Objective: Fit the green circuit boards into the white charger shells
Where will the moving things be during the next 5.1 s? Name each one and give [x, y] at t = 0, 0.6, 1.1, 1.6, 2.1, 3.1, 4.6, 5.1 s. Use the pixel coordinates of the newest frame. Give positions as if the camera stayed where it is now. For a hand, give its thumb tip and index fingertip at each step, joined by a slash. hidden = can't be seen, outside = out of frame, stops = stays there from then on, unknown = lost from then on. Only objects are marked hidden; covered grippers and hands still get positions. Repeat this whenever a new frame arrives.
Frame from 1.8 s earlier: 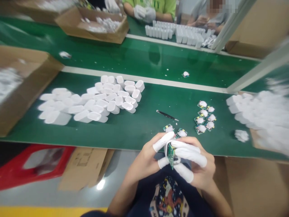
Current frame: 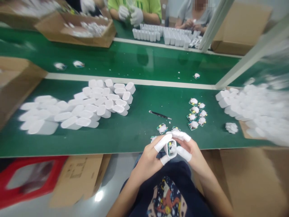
white charger shell: [171, 148] [170, 148] [175, 150] [177, 149] [175, 148] [176, 155] [195, 69] [195, 69]
green circuit board: [171, 148] [171, 148] [175, 150] [175, 149] [175, 148] [176, 154] hidden hidden
white charger shell: [120, 110] [120, 110] [120, 110] [120, 110] [120, 110] [120, 110] hidden [133, 127]
green circuit board: [176, 130] [176, 130] [176, 130] [176, 130] [176, 130] [176, 130] [179, 128] [182, 126]
left hand: [172, 152]/[175, 135] [170, 149]/[172, 136] [170, 150]/[177, 138] [168, 148]/[177, 139] [175, 151]/[177, 136] [175, 157]/[179, 143] unknown
right hand: [172, 147]/[169, 134] [173, 150]/[168, 142] [180, 149]/[176, 158] [182, 148]/[183, 156] [172, 149]/[172, 137] [170, 152]/[168, 140] [179, 132]/[177, 131] [182, 126]/[179, 126]

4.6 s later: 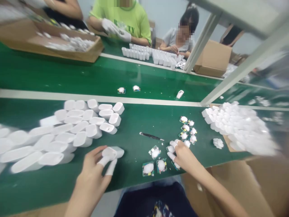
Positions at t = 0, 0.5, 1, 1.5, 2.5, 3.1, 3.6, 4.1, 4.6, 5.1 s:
white charger shell: hidden [120, 156] [163, 209] outside [169, 213] [170, 206] [173, 213] [173, 211] [172, 206] [175, 206]
green circuit board: [171, 149] [174, 146] [178, 216] outside [167, 205] [165, 196] [171, 202] [171, 200] [169, 194] [172, 195]
right hand: [170, 152]/[169, 152] [173, 146]/[170, 146] outside outside outside/[163, 177] [170, 212]/[166, 180] [168, 214]/[168, 182] [167, 207]/[164, 182] [175, 206]/[167, 182] [169, 209]/[164, 178]

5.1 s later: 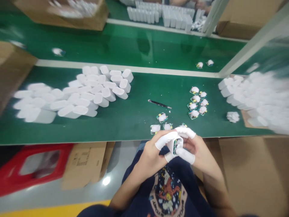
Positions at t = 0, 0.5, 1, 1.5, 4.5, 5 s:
white charger shell: [176, 145] [175, 146] [178, 147] [178, 147] [164, 139] [165, 143]
green circuit board: [176, 146] [175, 146] [178, 148] [178, 147] [166, 142] [167, 145]
left hand: [176, 147]/[179, 134] [179, 151]/[178, 135] [176, 147]/[179, 135] [176, 146]/[181, 136] [170, 144]/[167, 130] [174, 148]/[172, 136]
right hand: [172, 152]/[169, 132] [177, 151]/[169, 133] [175, 145]/[171, 133] [178, 144]/[173, 137] unknown

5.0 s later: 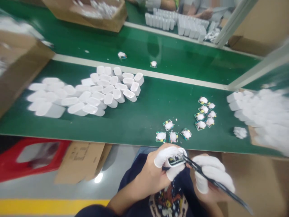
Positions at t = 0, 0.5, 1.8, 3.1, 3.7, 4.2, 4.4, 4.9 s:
white charger shell: [175, 159] [172, 155] [204, 70] [221, 77] [221, 77] [221, 77] [221, 77] hidden
white charger shell: [130, 95] [130, 95] [130, 95] [176, 138] [177, 151] [175, 153] [174, 153] [177, 152]
green circuit board: [154, 64] [154, 64] [154, 64] [178, 111] [178, 139] [178, 159] [177, 158] [179, 152]
left hand: [182, 164]/[182, 153] [180, 162]/[181, 152] [130, 105]/[133, 99] [184, 149]/[182, 131] [177, 163]/[178, 141] [177, 167]/[178, 144] [176, 166]/[178, 144] [177, 164]/[178, 141]

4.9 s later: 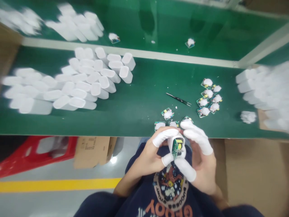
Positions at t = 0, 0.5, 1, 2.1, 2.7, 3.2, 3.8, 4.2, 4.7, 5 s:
white charger shell: [177, 146] [178, 150] [180, 155] [182, 147] [183, 144] [180, 146] [182, 145] [160, 130] [145, 116] [146, 115]
green circuit board: [177, 148] [179, 152] [179, 156] [182, 148] [183, 144] [180, 147] [182, 146] [160, 129] [146, 116] [146, 115]
green circuit board: [114, 38] [114, 38] [114, 38] [114, 38] [114, 38] [114, 38] [114, 38] [114, 38] [195, 45] [202, 48]
left hand: [177, 156]/[178, 133] [179, 155]/[184, 142] [182, 161]/[184, 141] [184, 155]/[187, 136] [181, 150]/[186, 134] [182, 155]/[184, 137] [181, 149]/[186, 140] [170, 135]/[161, 125] [152, 116]/[145, 112] [149, 114]/[146, 111]
right hand: [173, 157]/[182, 133] [171, 159]/[177, 131] [180, 159]/[179, 133] [184, 149]/[180, 131] [175, 153]/[176, 128] [180, 150]/[176, 130] [176, 148]/[174, 131] [184, 99]/[180, 94] [191, 52]/[194, 47] [200, 56]/[204, 52]

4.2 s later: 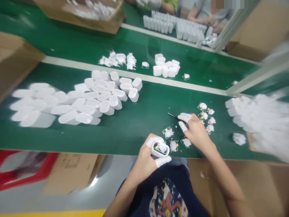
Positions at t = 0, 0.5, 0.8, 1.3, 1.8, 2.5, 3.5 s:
white charger shell: [160, 149] [146, 134] [147, 132] [143, 125] [140, 125] stops
green circuit board: [160, 148] [146, 134] [147, 132] [143, 125] [140, 125] stops
green circuit board: [186, 77] [192, 79] [198, 82] hidden hidden hidden hidden
bunch of white charger shells: [166, 67] [166, 67] [166, 67] [184, 62] [197, 62] [204, 73] [140, 102]
left hand: [170, 155]/[161, 145] [152, 134]/[146, 130] [150, 132]/[146, 128] [145, 126]/[145, 122] [184, 91]/[188, 75] [198, 82]/[198, 78] [135, 128]/[132, 112]
right hand: [182, 119]/[179, 115] [187, 80]/[190, 76] [195, 83]/[198, 80] [189, 75]/[191, 70] [193, 77]/[194, 74] [197, 81]/[199, 78] [174, 112]/[170, 108]

